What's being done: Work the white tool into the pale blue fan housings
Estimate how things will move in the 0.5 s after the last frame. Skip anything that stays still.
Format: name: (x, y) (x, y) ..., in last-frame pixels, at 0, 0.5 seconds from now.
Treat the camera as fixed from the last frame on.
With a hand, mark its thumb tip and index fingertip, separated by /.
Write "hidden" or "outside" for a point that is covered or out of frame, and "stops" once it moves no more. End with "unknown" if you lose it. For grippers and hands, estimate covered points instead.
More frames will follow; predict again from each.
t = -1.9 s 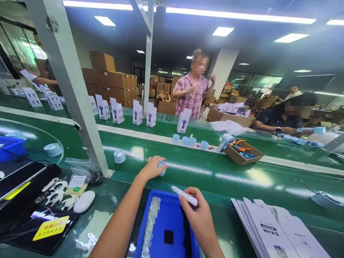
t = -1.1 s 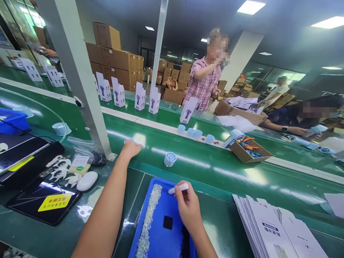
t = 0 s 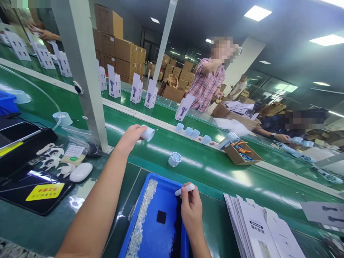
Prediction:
white pen-shaped tool: (185, 189) (182, 203)
pale blue fan housing: (148, 133) (163, 131)
left hand: (149, 127)/(144, 131) (162, 122)/(157, 125)
right hand: (183, 187)/(182, 189) (178, 199)/(176, 199)

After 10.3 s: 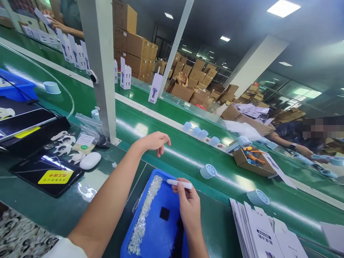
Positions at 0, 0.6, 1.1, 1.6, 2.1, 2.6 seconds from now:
white pen-shaped tool: (180, 183) (182, 189) (194, 189) (197, 191) (199, 188) (194, 187)
pale blue fan housing: hidden (154, 150) (154, 150) (154, 150) (165, 151) (178, 142)
left hand: (169, 140)/(169, 147) (168, 131)/(163, 141) (168, 134)/(166, 142) (168, 143)/(165, 145) (167, 159)/(166, 147) (180, 138)/(175, 134)
right hand: (180, 182)/(178, 180) (177, 185)/(177, 187) (195, 183)/(192, 187) (194, 181)/(198, 193) (198, 182)/(196, 186) (190, 184)/(188, 188)

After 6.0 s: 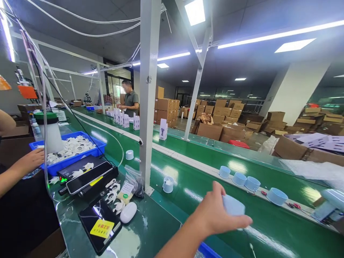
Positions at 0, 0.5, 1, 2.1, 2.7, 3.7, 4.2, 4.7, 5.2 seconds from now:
pale blue fan housing: (233, 209) (211, 213) (290, 257) stops
pale blue fan housing: (168, 184) (168, 184) (184, 183) (203, 190) (203, 190) (207, 191) (209, 192) (213, 192) (244, 217)
left hand: (254, 229)/(227, 199) (215, 209)/(208, 192) (187, 185)/(184, 179) (205, 186)/(200, 176) (206, 184)/(199, 174) (208, 177)/(201, 177) (210, 178)/(204, 178) (209, 175)/(211, 178) (240, 200)/(235, 205)

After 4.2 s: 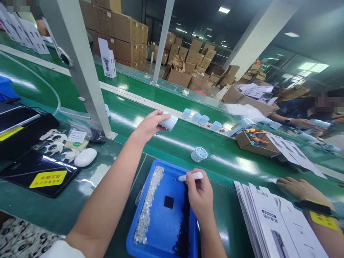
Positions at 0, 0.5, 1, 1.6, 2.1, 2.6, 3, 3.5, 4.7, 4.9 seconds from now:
white pen-shaped tool: (191, 176) (188, 185) (209, 173) (212, 172) (216, 174) (216, 174) (197, 169) (202, 167) (181, 172) (182, 172)
pale blue fan housing: (169, 121) (173, 122) (199, 138) (220, 144) (221, 143) (225, 143) (260, 150) (251, 146) (176, 139) (176, 143)
left hand: (172, 115)/(165, 117) (171, 113)/(172, 115) (194, 130)/(188, 135) (206, 136)/(194, 139) (205, 135)/(194, 138) (206, 136)/(195, 139) (212, 130)/(196, 143) (219, 147)/(206, 144) (178, 143)/(181, 134) (164, 121)/(166, 118)
right hand: (188, 173)/(188, 177) (183, 180)/(184, 186) (210, 178)/(210, 172) (214, 174)/(211, 167) (217, 176)/(214, 169) (216, 176)/(213, 169) (197, 173)/(186, 168) (203, 170)/(191, 162) (179, 170)/(178, 170) (179, 170)/(179, 171)

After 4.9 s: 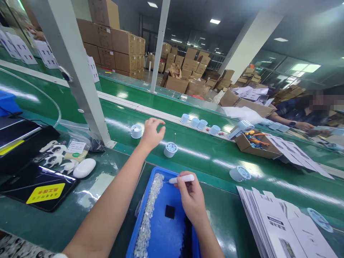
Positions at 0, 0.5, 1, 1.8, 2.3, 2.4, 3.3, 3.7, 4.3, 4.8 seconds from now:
white pen-shaped tool: (182, 179) (182, 178) (197, 177) (188, 181) (189, 183) (189, 182) (198, 176) (198, 178) (202, 191) (211, 180)
pale blue fan housing: (137, 131) (139, 130) (151, 129) (160, 132) (161, 133) (161, 133) (165, 133) (165, 134) (182, 141) (207, 151)
left hand: (162, 128)/(164, 125) (147, 139)/(145, 133) (152, 124)/(149, 126) (164, 125)/(159, 126) (164, 126)/(159, 127) (164, 126)/(159, 127) (169, 122)/(167, 125) (169, 123)/(167, 125) (183, 132)/(180, 135) (198, 144)/(191, 145)
right hand: (179, 177)/(179, 178) (179, 177)/(180, 179) (194, 173)/(194, 178) (185, 179)/(185, 181) (185, 180)/(186, 182) (186, 180)/(187, 182) (195, 173)/(194, 176) (196, 175)/(196, 178) (199, 191)/(199, 187) (209, 182)/(212, 177)

